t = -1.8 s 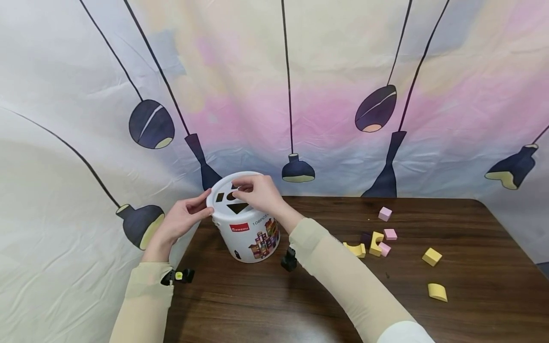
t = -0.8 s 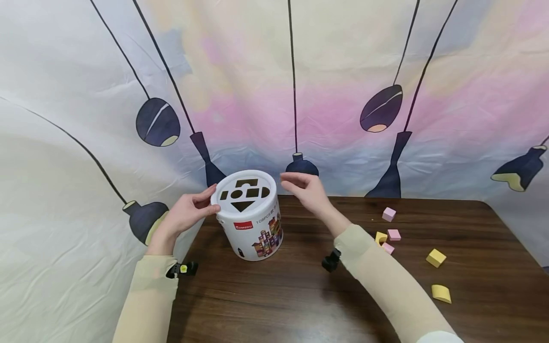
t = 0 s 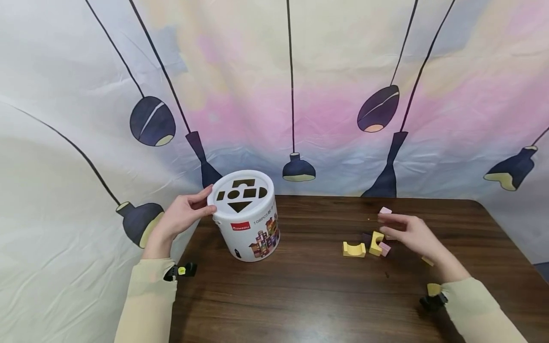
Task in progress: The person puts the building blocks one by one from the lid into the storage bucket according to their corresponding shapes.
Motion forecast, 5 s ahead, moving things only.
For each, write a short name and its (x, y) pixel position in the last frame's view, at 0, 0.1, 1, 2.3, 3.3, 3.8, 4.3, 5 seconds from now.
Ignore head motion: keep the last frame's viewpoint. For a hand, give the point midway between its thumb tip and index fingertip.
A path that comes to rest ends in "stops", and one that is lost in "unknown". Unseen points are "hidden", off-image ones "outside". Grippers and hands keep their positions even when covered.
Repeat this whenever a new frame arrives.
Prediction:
right hand: (373, 224) (384, 227) (426, 252) (426, 256) (425, 256) (425, 257) (426, 256) (420, 249)

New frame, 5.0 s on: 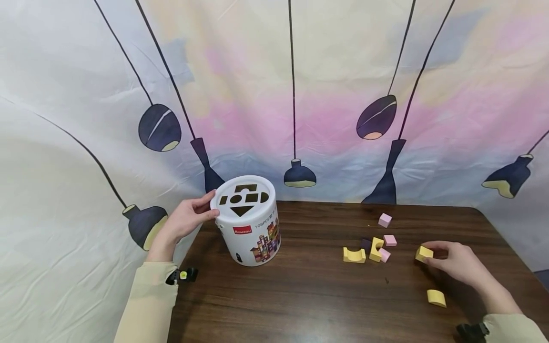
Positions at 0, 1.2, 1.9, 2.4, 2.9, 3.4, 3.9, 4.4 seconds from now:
yellow cube block: (424, 254) (385, 243) (358, 231) (338, 220) (313, 209) (288, 199) (271, 195) (264, 192)
right hand: (419, 254) (378, 243) (351, 231) (330, 219) (305, 209) (279, 198) (263, 194) (256, 189)

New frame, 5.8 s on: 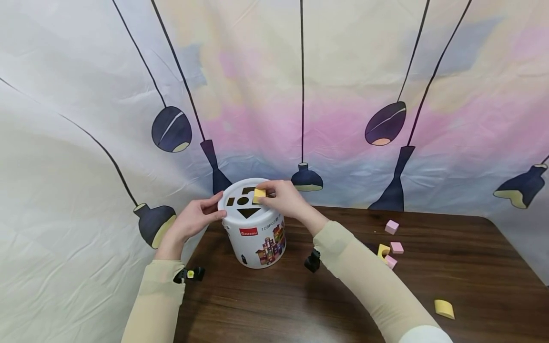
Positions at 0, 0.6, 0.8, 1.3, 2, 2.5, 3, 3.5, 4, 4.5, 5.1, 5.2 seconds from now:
right hand: (250, 193) (249, 196) (249, 197) (252, 195) (323, 208) (362, 229) (391, 244) (410, 258) (424, 271) (434, 288) (434, 304) (433, 304)

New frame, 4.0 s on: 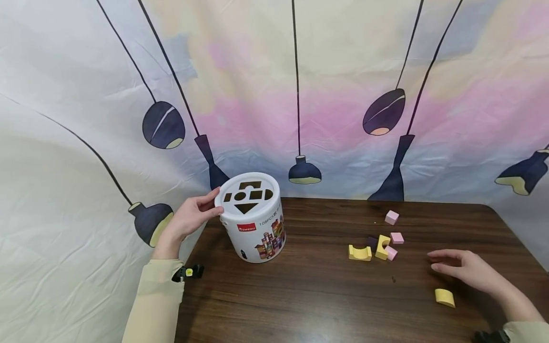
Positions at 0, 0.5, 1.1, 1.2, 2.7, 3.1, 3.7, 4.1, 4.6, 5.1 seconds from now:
yellow half-round block: (444, 297) (444, 297) (444, 296) (444, 295) (441, 285) (438, 282) (438, 274) (432, 273) (425, 266) (418, 262)
right hand: (424, 262) (435, 279) (435, 295) (434, 295) (432, 282) (431, 279) (427, 272) (422, 271) (413, 264) (407, 265)

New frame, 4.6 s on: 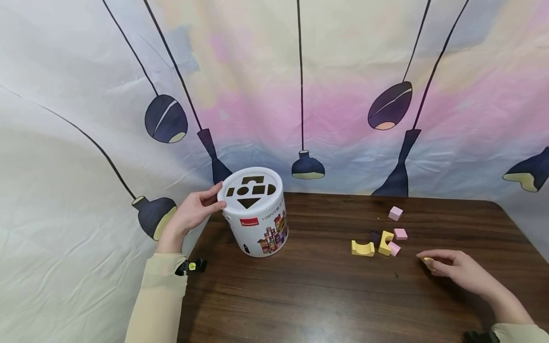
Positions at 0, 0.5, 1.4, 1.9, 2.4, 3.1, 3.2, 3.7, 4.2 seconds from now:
yellow half-round block: (429, 263) (421, 259) (400, 244) (365, 228) (331, 212) (288, 185) (283, 183) (273, 183) (272, 184)
right hand: (416, 261) (410, 262) (388, 244) (353, 229) (320, 214) (276, 187) (272, 185) (262, 184) (261, 185)

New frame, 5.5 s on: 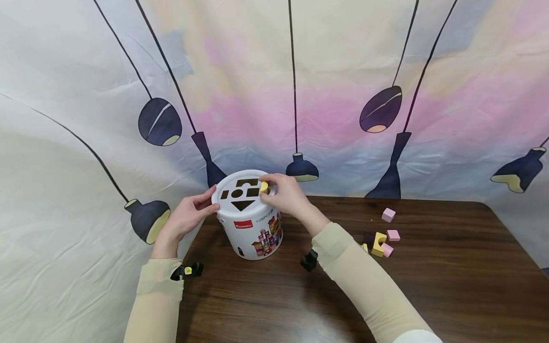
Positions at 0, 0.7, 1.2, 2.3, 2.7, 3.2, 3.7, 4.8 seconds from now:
right hand: (253, 187) (253, 187) (253, 187) (309, 196) (345, 210) (372, 233) (373, 237) (376, 240)

